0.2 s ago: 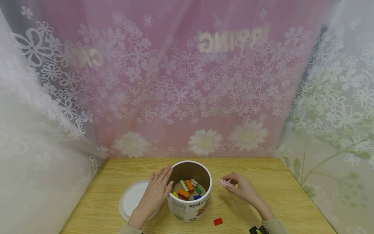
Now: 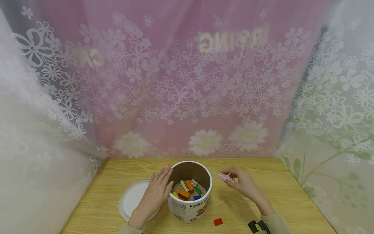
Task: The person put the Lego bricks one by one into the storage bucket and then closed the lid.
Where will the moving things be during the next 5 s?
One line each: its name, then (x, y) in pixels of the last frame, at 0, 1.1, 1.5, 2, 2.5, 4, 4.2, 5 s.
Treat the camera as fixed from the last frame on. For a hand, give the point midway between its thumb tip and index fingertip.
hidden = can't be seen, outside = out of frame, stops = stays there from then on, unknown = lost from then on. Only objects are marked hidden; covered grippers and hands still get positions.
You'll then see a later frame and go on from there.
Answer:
pink Lego brick: (226, 177) (199, 169) (190, 174) (189, 177) (197, 194) stops
right hand: (226, 176) (199, 168) (191, 173) (190, 176) (192, 169) (220, 192) (218, 200) (218, 222)

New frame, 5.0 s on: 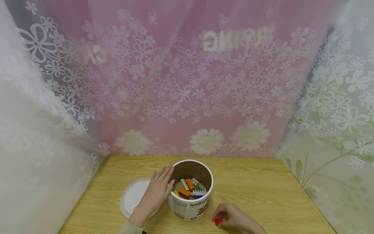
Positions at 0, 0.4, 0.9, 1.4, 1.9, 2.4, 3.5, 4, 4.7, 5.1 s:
red Lego brick: (219, 221) (219, 207) (224, 184) (219, 172) (209, 169) (200, 169) (189, 173) (177, 186) stops
right hand: (218, 222) (219, 207) (224, 184) (219, 173) (208, 170) (199, 169) (189, 174) (189, 171) (191, 169) (190, 167)

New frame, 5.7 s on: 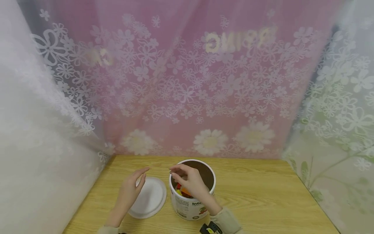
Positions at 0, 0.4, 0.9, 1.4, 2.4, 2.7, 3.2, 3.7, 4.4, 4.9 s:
round white bucket lid: (146, 198) (146, 198) (146, 198) (142, 198) (135, 200) (133, 201) (130, 195) (128, 188) (138, 178) (154, 173)
left hand: (152, 171) (133, 182) (130, 194) (128, 196) (121, 199) (119, 198) (116, 190) (114, 182) (123, 172) (139, 167)
right hand: (174, 171) (163, 176) (151, 186) (147, 195) (158, 192) (158, 191) (157, 187) (153, 180) (164, 170) (181, 167)

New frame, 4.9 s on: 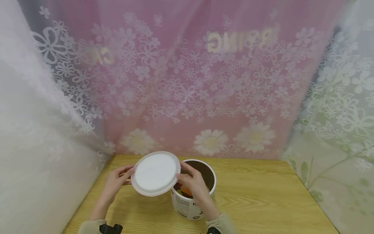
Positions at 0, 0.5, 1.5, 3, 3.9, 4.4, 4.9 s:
round white bucket lid: (155, 174) (173, 167) (192, 170) (195, 158) (194, 162) (194, 169) (193, 174)
left hand: (140, 167) (156, 159) (173, 162) (175, 160) (175, 159) (176, 164) (175, 168)
right hand: (182, 167) (199, 164) (219, 167) (223, 161) (220, 159) (218, 165) (218, 168)

